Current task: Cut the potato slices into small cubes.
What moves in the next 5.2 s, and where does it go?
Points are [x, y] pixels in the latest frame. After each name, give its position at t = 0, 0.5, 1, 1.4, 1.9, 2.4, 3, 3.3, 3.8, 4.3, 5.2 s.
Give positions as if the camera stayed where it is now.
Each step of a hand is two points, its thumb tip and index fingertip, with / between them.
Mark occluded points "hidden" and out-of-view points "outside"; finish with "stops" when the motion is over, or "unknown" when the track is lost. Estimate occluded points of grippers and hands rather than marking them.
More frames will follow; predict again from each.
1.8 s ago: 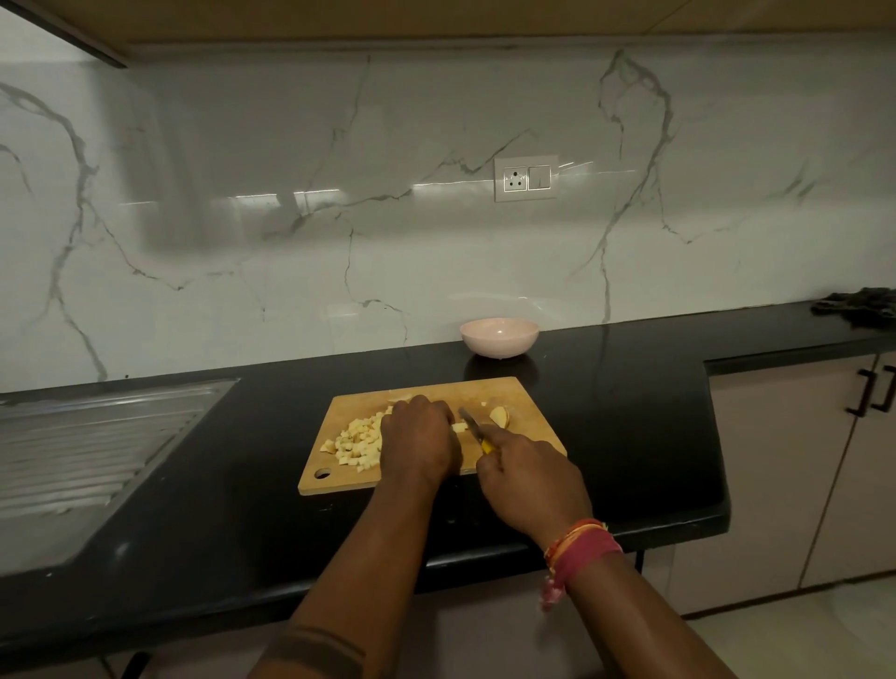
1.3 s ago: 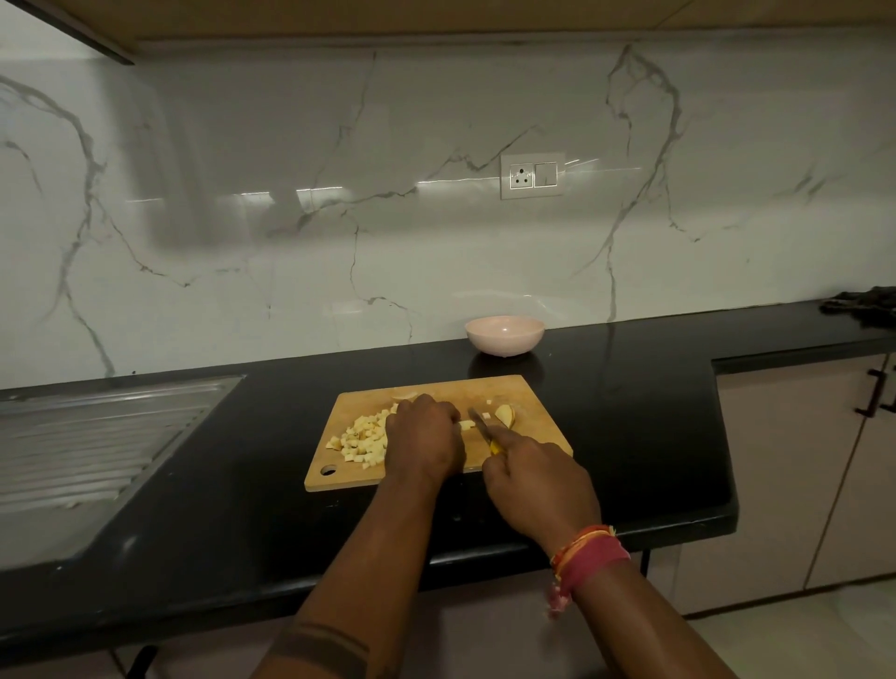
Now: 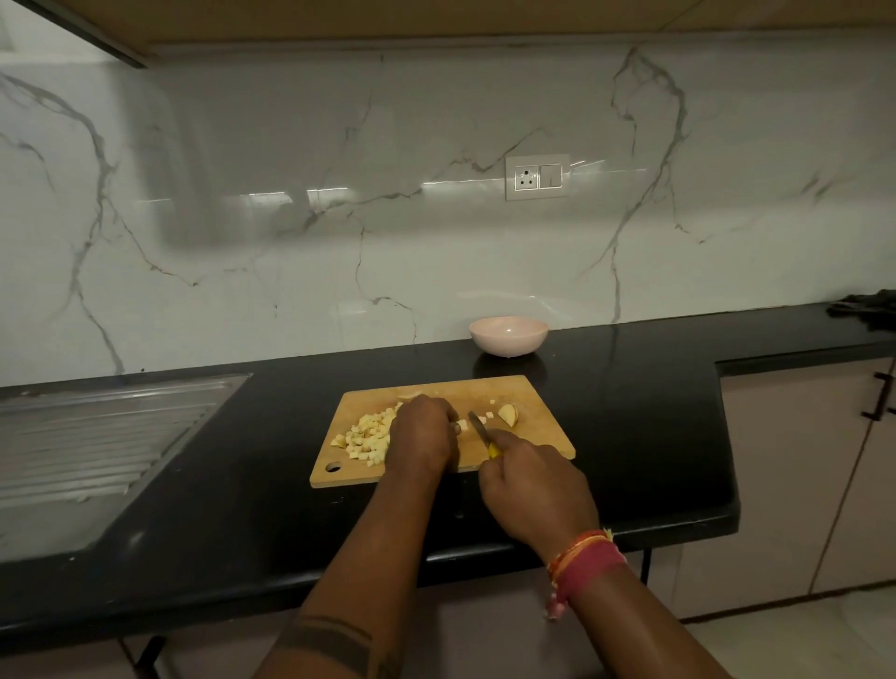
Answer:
yellow-handled knife: [487, 441] [475, 444] [478, 440] [464, 439] [502, 431] [475, 412] [481, 416] [475, 414] [528, 405] [527, 406] [517, 414]
potato slice: [507, 414] [507, 414] [507, 414] [507, 414] [507, 414] [507, 414] [507, 414] [507, 414] [512, 405] [507, 403] [488, 413]
left hand: [452, 425]/[451, 413] [451, 427]/[452, 424] [441, 427]/[451, 409] [445, 430]/[445, 424] [446, 413]/[443, 406] [427, 412]/[438, 383] [437, 403]/[450, 383] [433, 401]/[453, 386] [516, 404]/[520, 395] [506, 399]/[507, 392] [489, 414]/[495, 415]
right hand: [490, 449]/[482, 410] [475, 452]/[464, 434] [482, 447]/[473, 415] [461, 446]/[451, 432] [500, 440]/[501, 405] [465, 431]/[474, 398] [469, 432]/[475, 413] [466, 433]/[467, 400] [537, 405]/[533, 390] [534, 404]/[531, 388] [519, 413]/[519, 394]

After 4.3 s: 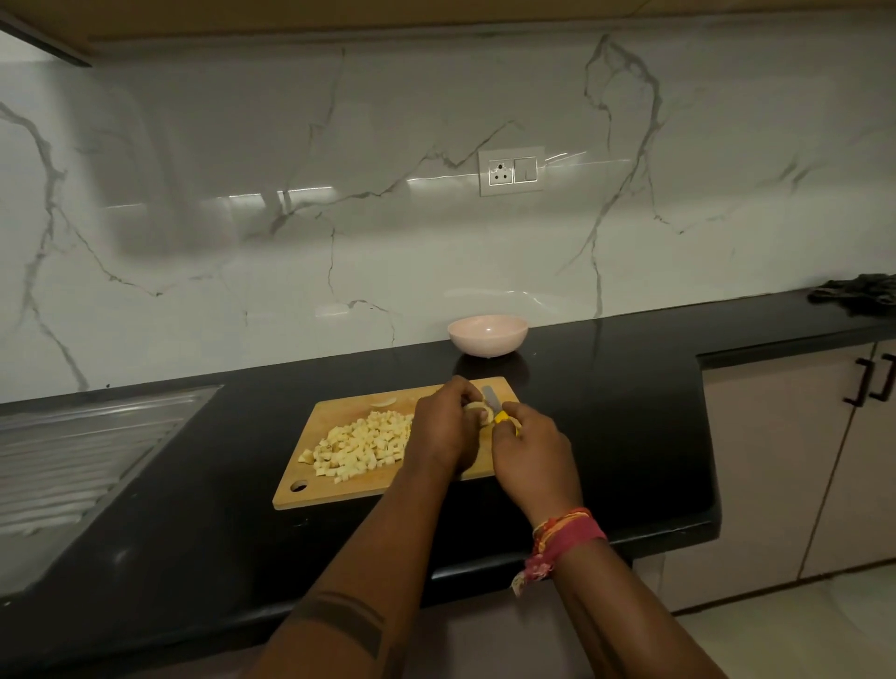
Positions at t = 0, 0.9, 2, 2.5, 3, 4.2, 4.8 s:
yellow-handled knife: [500, 413] [490, 421] [470, 443] [462, 438] [490, 432] [467, 442] [463, 440]
potato slice: [479, 412] [460, 422] [450, 428] [448, 428] [451, 423] [451, 430] [449, 430]
left hand: [480, 405]/[481, 398] [463, 422]/[470, 422] [446, 425]/[451, 423] [444, 422]/[450, 425] [462, 418]/[454, 405] [449, 423]/[450, 416] [440, 429]/[445, 423]
right hand: [506, 411]/[505, 394] [492, 421]/[492, 400] [477, 464]/[467, 425] [468, 445]/[452, 414] [497, 436]/[485, 411] [475, 456]/[463, 416] [470, 456]/[460, 415]

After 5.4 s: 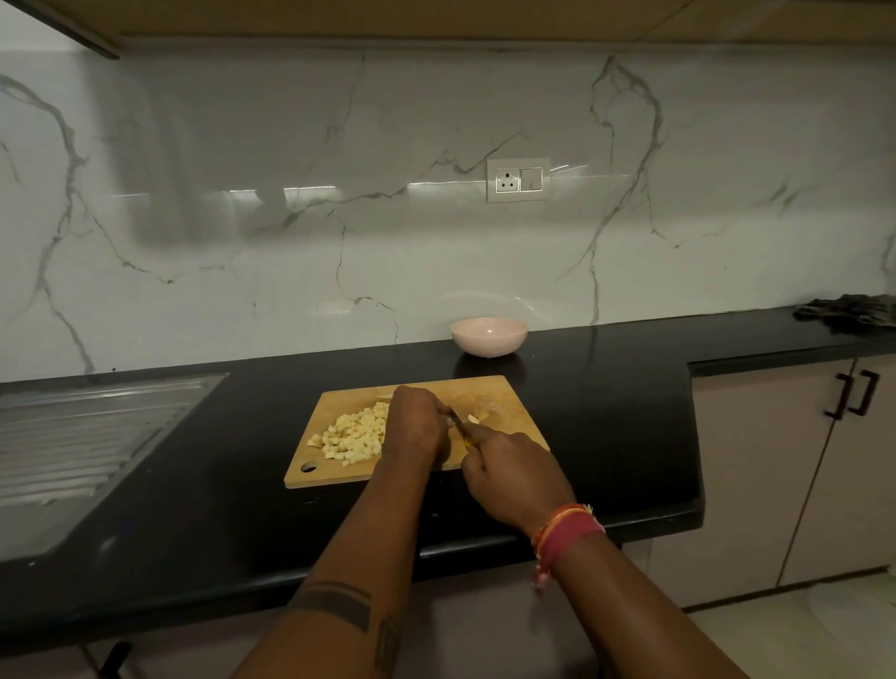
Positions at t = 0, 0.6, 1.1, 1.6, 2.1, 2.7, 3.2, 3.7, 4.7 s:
yellow-handled knife: [465, 433] [489, 422] [500, 426] [503, 421] [503, 422] [489, 421] [492, 428] [494, 432] [488, 426]
potato slice: [454, 421] [461, 419] [480, 412] [472, 414] [477, 415] [476, 416] [476, 417] [475, 415] hidden
left hand: [448, 421]/[447, 417] [447, 428]/[442, 419] [491, 414]/[491, 389] [473, 406]/[468, 401] [477, 406]/[475, 405] [476, 406]/[480, 405] [475, 408]/[472, 411] stops
right hand: [469, 443]/[455, 408] [497, 429]/[484, 402] [500, 424]/[494, 407] [507, 424]/[503, 402] [505, 426]/[502, 401] [490, 427]/[480, 401] [498, 435]/[487, 401] stops

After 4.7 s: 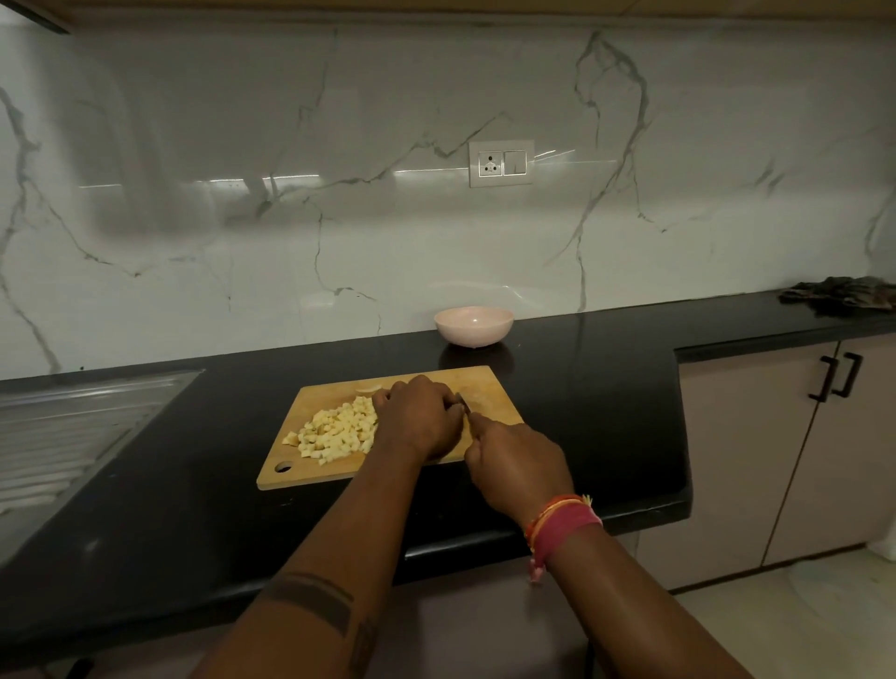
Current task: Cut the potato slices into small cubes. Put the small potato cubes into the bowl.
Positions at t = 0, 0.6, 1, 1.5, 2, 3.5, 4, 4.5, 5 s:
yellow-handled knife: [470, 419] [470, 423] [476, 434] [443, 428] [449, 408] [511, 391] [526, 414] stops
pile of potato cubes: [336, 430] [336, 430] [336, 430] [336, 430] [348, 425] [351, 427] [377, 418] [359, 391] [345, 337]
left hand: [456, 400]/[457, 404] [453, 401]/[453, 402] [451, 400]/[449, 402] [426, 388]/[433, 385] [383, 392]/[391, 382] [476, 397]/[478, 392] [366, 394]/[367, 390] [352, 366]/[350, 379] [320, 378]/[316, 398]
right hand: [476, 433]/[468, 399] [477, 431]/[461, 397] [482, 442]/[467, 413] [441, 443]/[435, 433] [441, 423]/[445, 392] [498, 415]/[504, 395] [383, 424]/[394, 394] [339, 456]/[355, 381] [353, 407]/[363, 372]

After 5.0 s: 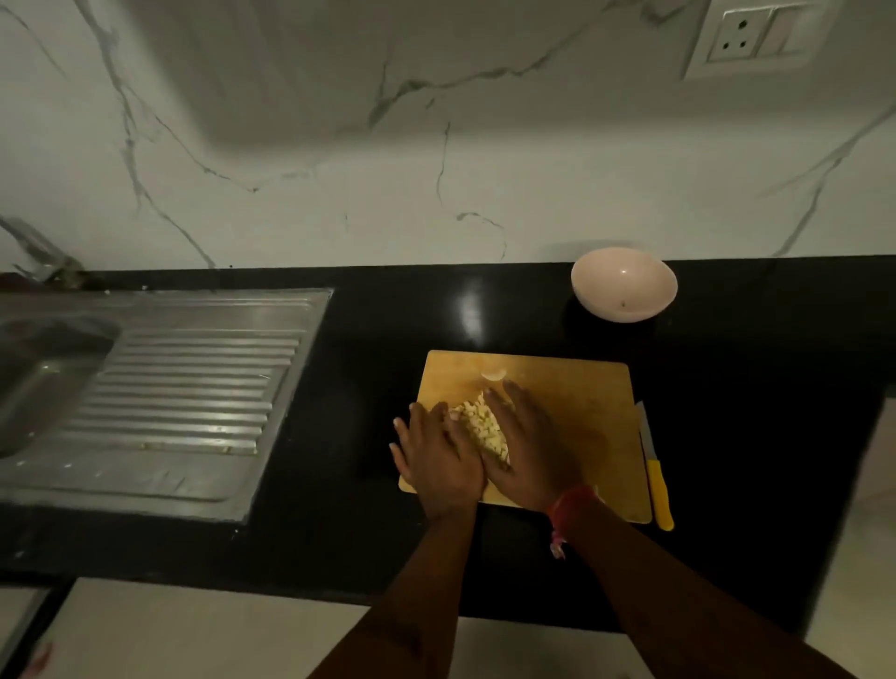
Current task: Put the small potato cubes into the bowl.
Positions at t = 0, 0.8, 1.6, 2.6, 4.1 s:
yellow-handled knife: [652, 462] [652, 462] [643, 408] [639, 425] [604, 443]
potato slice: [493, 375] [494, 376] [561, 403] [568, 408] [571, 409]
pile of potato cubes: [480, 427] [496, 403] stops
left hand: [449, 417]/[442, 407] [476, 369]/[483, 361] [555, 402]/[553, 390] [564, 407]/[560, 387] [567, 409]/[557, 395]
right hand: [478, 448]/[489, 392] [498, 378]/[497, 365] [598, 399]/[595, 411] [640, 430]/[646, 427] [611, 467]/[606, 419]

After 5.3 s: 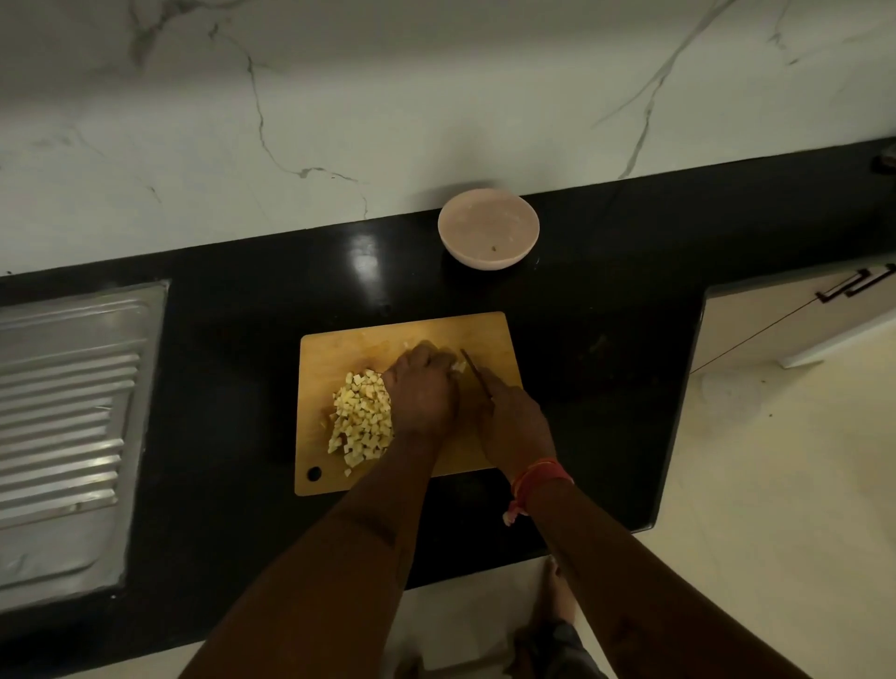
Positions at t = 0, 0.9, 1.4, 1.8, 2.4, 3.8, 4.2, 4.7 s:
yellow-handled knife: [484, 386] [490, 387] [484, 391] [484, 389] [474, 394] [467, 398] [458, 394] [482, 398]
right hand: [486, 397]/[484, 359] [490, 402]/[490, 367] [481, 405]/[480, 375] [481, 406]/[480, 373] [479, 414]/[475, 385] [472, 419]/[463, 391] [461, 412]/[457, 401] [477, 425]/[477, 388]

